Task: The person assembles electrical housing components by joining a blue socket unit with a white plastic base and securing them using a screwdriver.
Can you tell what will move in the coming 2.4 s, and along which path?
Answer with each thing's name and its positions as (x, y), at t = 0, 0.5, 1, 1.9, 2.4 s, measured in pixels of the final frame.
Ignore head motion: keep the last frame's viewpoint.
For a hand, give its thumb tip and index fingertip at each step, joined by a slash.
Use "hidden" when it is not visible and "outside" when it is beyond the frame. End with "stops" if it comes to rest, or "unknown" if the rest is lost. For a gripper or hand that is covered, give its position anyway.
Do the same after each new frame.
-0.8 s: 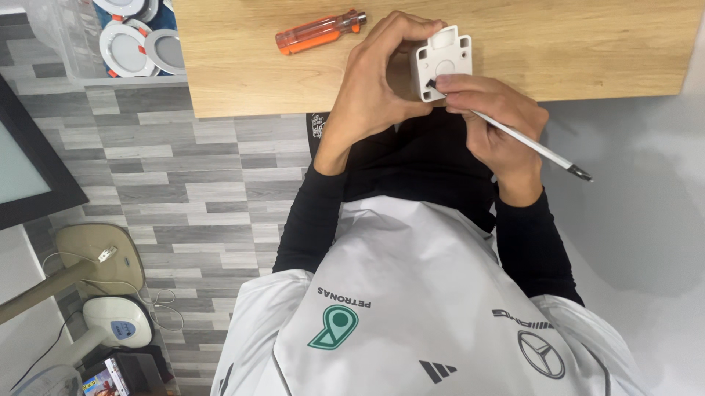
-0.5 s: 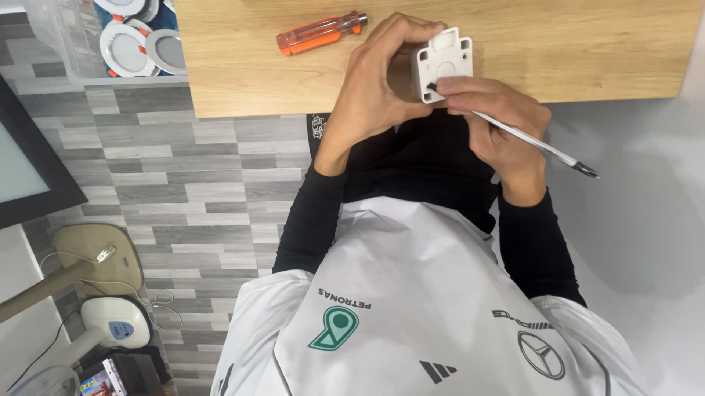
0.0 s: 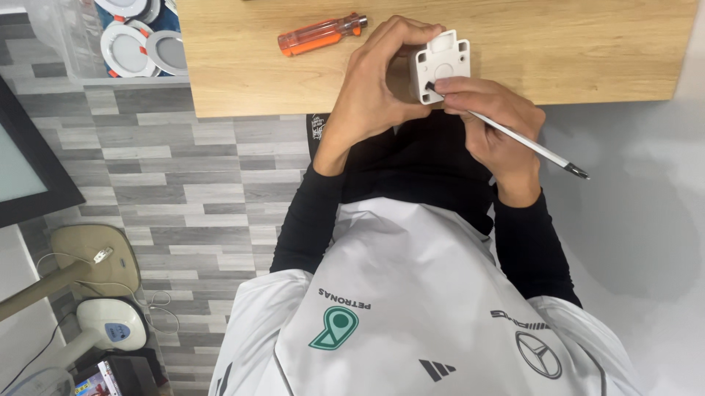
metal screwdriver shaft with black tips: (508, 132) (554, 125) (540, 127) (546, 116) (589, 89)
left hand: (446, 106)/(440, 40) (436, 109)/(438, 43) (437, 106)/(439, 45) (437, 104)/(436, 45) (428, 102)/(437, 37)
right hand: (461, 88)/(446, 100) (504, 81)/(491, 90) (491, 81)/(479, 90) (490, 75)/(479, 82) (537, 53)/(537, 41)

